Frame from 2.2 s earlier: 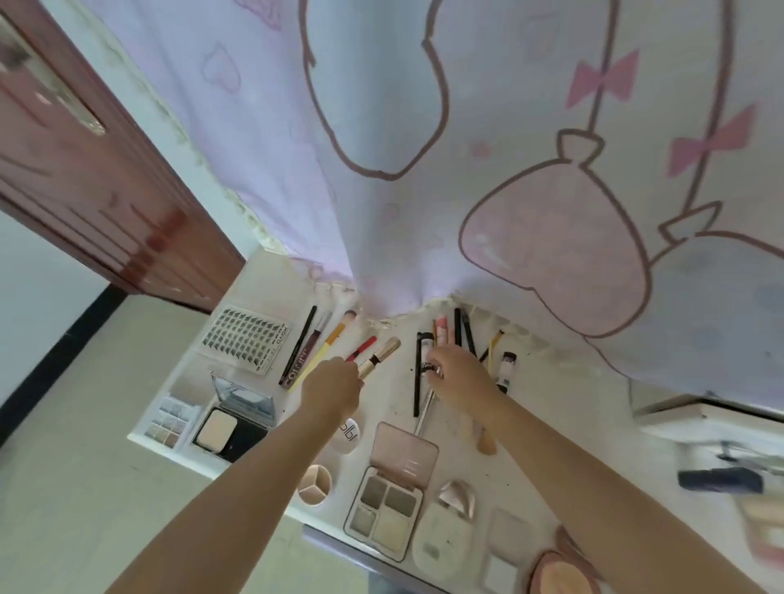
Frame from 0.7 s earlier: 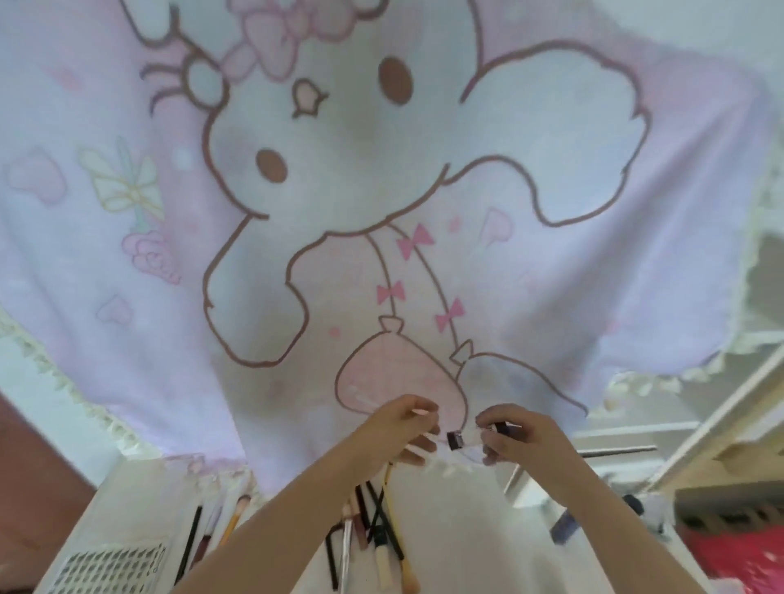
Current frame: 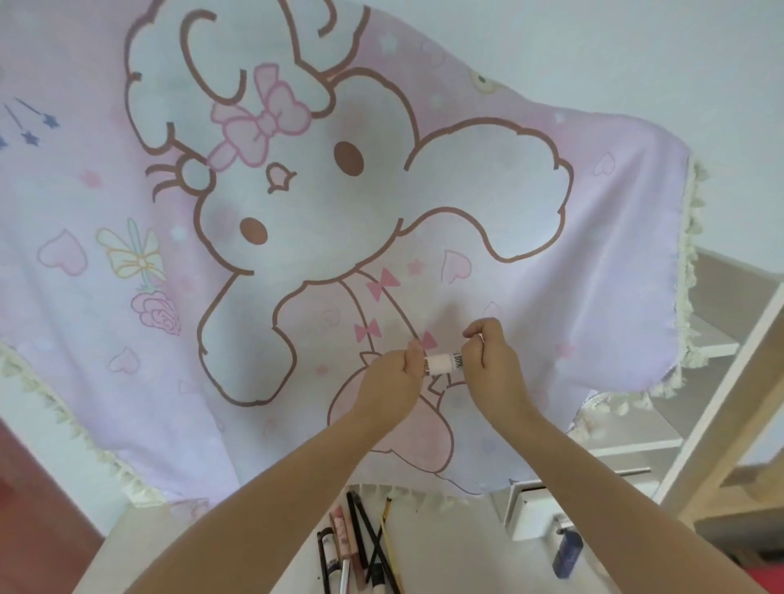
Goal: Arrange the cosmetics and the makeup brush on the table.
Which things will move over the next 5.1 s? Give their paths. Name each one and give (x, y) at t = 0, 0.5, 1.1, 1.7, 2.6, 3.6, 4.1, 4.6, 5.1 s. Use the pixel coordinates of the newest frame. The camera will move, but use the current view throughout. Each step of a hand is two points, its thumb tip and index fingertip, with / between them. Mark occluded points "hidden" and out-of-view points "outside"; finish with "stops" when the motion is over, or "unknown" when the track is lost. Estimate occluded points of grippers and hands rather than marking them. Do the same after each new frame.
small pink bottle with black cap: (442, 364) (446, 349) (440, 324) (449, 339) (495, 435) outside outside outside outside
yellow fluffy makeup brush: (397, 587) (397, 587) (397, 587) (397, 587) (397, 587) (397, 587) (397, 587) (393, 578) (406, 523)
left hand: (418, 330)/(422, 377) (436, 362)/(437, 358) (415, 376)/(409, 348) (419, 378)/(415, 351) (482, 438)/(472, 430) outside (466, 549)/(461, 556) (343, 549)/(342, 549) (308, 562)/(314, 543)
right hand: (470, 332)/(463, 333) (465, 342)/(451, 335) (455, 304)/(454, 332) (461, 349)/(457, 316) (513, 439)/(506, 427) (602, 586)/(593, 584) (588, 593)/(593, 569) (410, 593)/(414, 582) (419, 548)/(422, 547)

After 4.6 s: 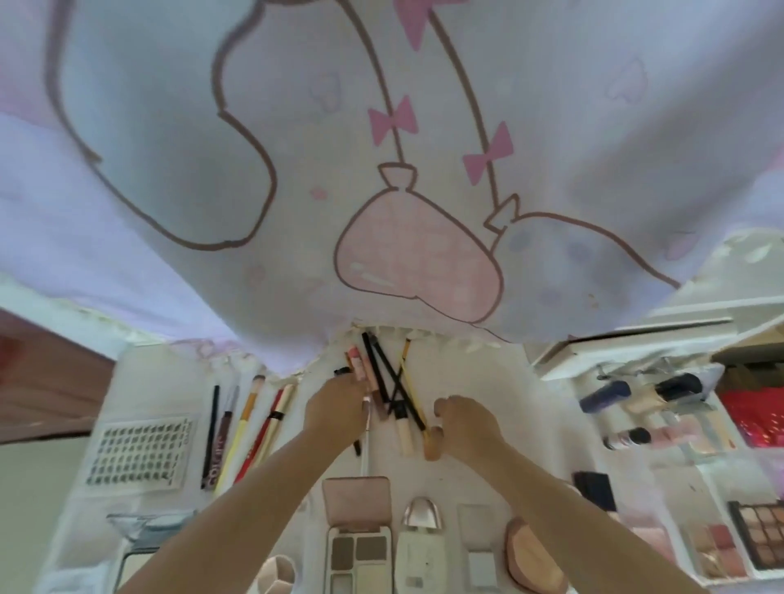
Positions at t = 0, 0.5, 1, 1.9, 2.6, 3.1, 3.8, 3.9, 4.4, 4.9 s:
yellow fluffy makeup brush: (418, 414) (436, 369) (290, 429) (296, 407) stops
black makeup pencil: (356, 446) (356, 446) (356, 446) (319, 400) (407, 408) (431, 437) (526, 423) (508, 416) (326, 409) (303, 408)
left hand: (365, 391)/(363, 388) (328, 404)/(333, 384) (259, 454)/(257, 444) (269, 448)/(262, 432) (394, 391)/(400, 385) (422, 413)/(419, 410) (492, 417)/(486, 430) (477, 409)/(478, 408) (316, 431)/(316, 423) (297, 432)/(295, 431)
right hand: (436, 428)/(438, 416) (447, 391)/(449, 389) (320, 386)/(311, 384) (332, 418)/(337, 405) (446, 383)/(436, 399) (455, 410)/(454, 445) (555, 403)/(538, 400) (534, 395)/(518, 392) (352, 379)/(341, 376) (331, 383)/(314, 379)

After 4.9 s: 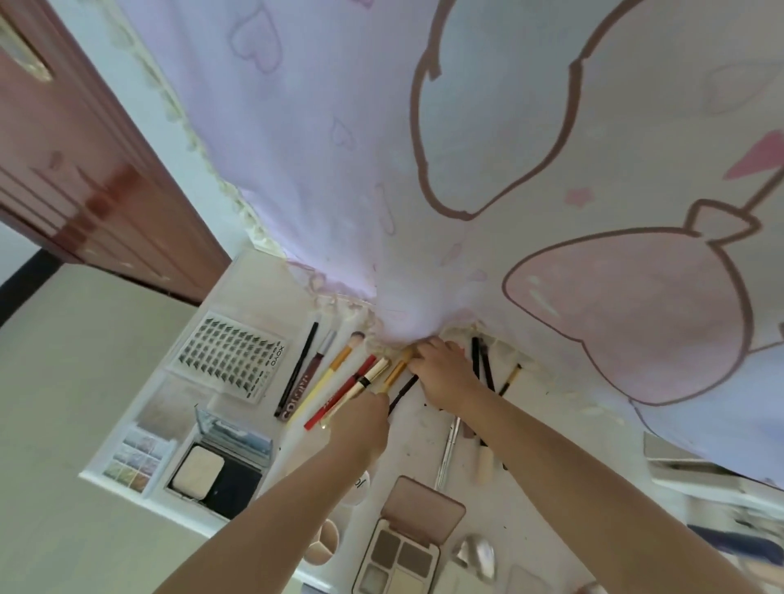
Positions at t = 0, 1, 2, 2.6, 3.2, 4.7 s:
black makeup pencil: (402, 392) hidden hidden (416, 401) stops
small pink bottle with black cap: hidden (493, 394) (747, 416) outside outside (743, 506)
left hand: (383, 409)/(378, 405) (473, 382)/(477, 399) (779, 450)/(727, 399) outside (715, 445)/(744, 424) (742, 516)/(708, 474)
right hand: (429, 376)/(411, 362) (508, 408)/(515, 408) outside outside outside outside

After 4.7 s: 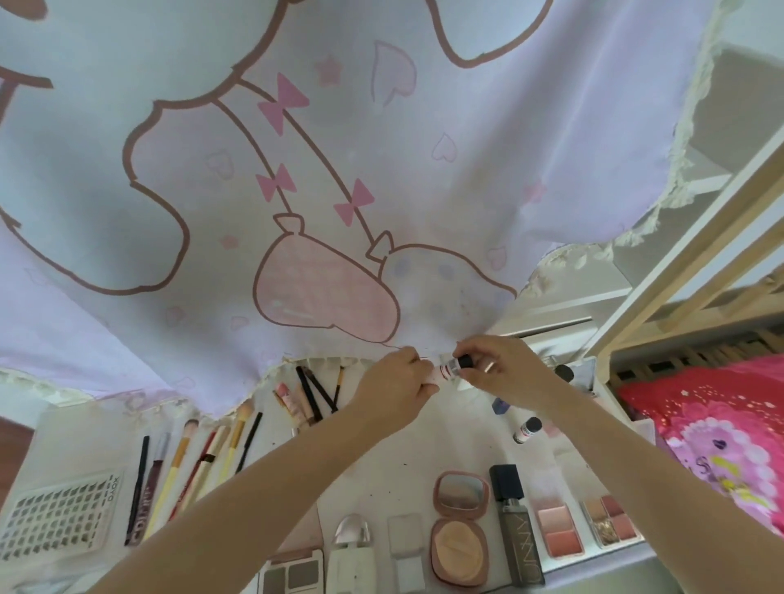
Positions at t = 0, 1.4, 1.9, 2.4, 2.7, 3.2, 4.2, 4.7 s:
small pink bottle with black cap: (450, 367) hidden (481, 402) stops
long black makeup brush: (322, 391) (322, 391) (319, 398) (325, 415) (307, 441) (341, 368) (334, 376) (329, 384)
left hand: (435, 372)/(424, 361) (350, 423)/(343, 420) (278, 441)/(274, 435) (292, 387)/(304, 392) (326, 366)/(341, 369) (361, 365)/(345, 383) (331, 366)/(335, 368) (323, 376)/(329, 369)
right hand: (456, 366)/(452, 362) (451, 384)/(454, 366) (342, 425)/(351, 424) (364, 431)/(355, 432) (391, 413)/(382, 419) (389, 355)/(388, 369) (352, 368)/(362, 362) (342, 379)/(355, 371)

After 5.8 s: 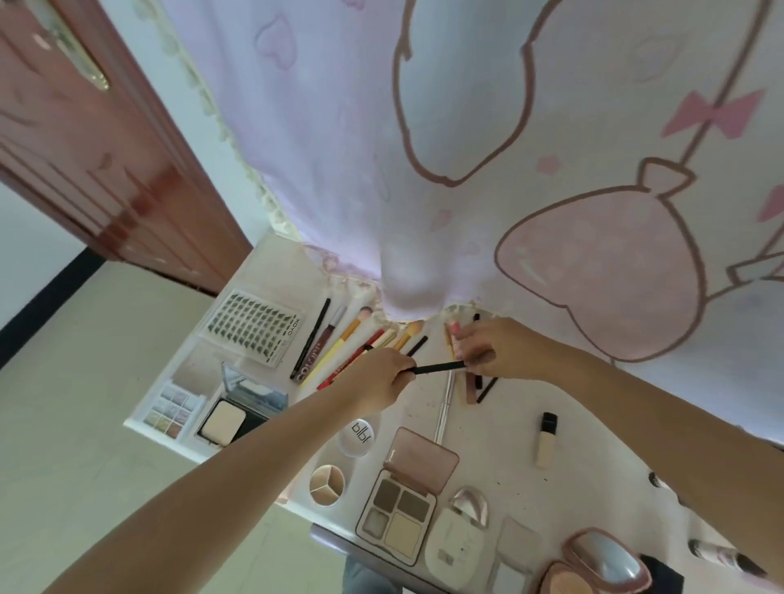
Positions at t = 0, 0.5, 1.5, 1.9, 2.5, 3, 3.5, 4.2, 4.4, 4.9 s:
long black makeup brush: (429, 369) (407, 367) (414, 364) (411, 359) (405, 362) (411, 378) stops
beige concealer tube with black cap: (546, 440) (546, 440) (546, 440) (546, 440) (546, 440) (569, 446) (780, 453) hidden hidden hidden
left hand: (412, 364)/(408, 372) (403, 369)/(396, 369) (398, 376)/(398, 375) (396, 367)/(396, 367) (402, 362)/(388, 362) (471, 379)/(464, 367) (563, 383)/(557, 380) (751, 340)/(702, 339) outside (755, 229)/(699, 236)
right hand: (471, 365)/(459, 362) (436, 333)/(427, 337) (460, 368)/(444, 347) (438, 321)/(435, 319) (452, 319)/(443, 313) (548, 449)/(568, 436) (665, 404)/(679, 390) outside outside outside

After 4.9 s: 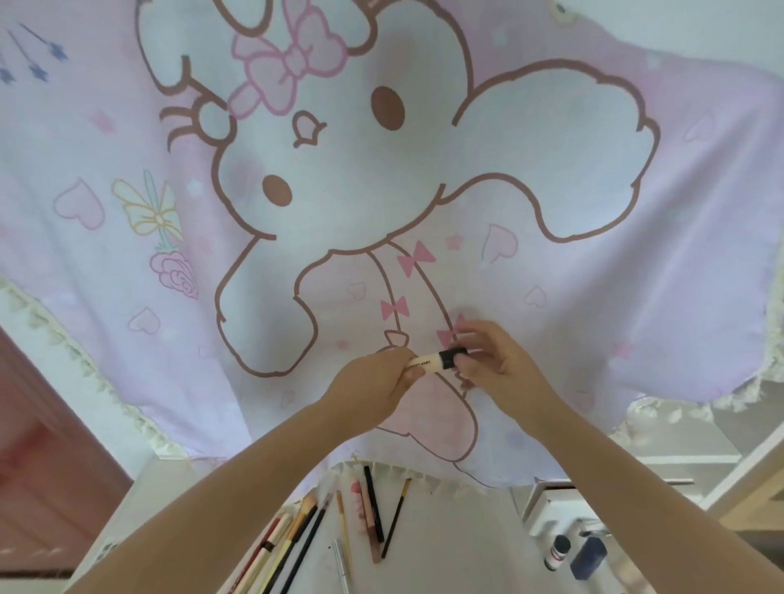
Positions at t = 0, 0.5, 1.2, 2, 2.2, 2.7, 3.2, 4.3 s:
beige concealer tube with black cap: (437, 361) (422, 371) (429, 401) (541, 555) (552, 591) (568, 590) outside (534, 586)
thin black brush with gold ferrule: (396, 518) (396, 518) (396, 518) (396, 518) (396, 518) (396, 518) (396, 518) (369, 543)
left hand: (421, 358)/(413, 366) (411, 366)/(403, 371) (421, 394)/(414, 400) (528, 567)/(525, 566) outside (536, 590)/(536, 579) (423, 529)/(427, 524) (273, 560)/(277, 556)
right hand: (449, 353)/(446, 340) (439, 355)/(431, 370) (452, 398)/(445, 400) (548, 554)/(548, 549) (561, 592)/(560, 587) (578, 583)/(577, 582) (552, 579)/(549, 550) (366, 542)/(366, 539)

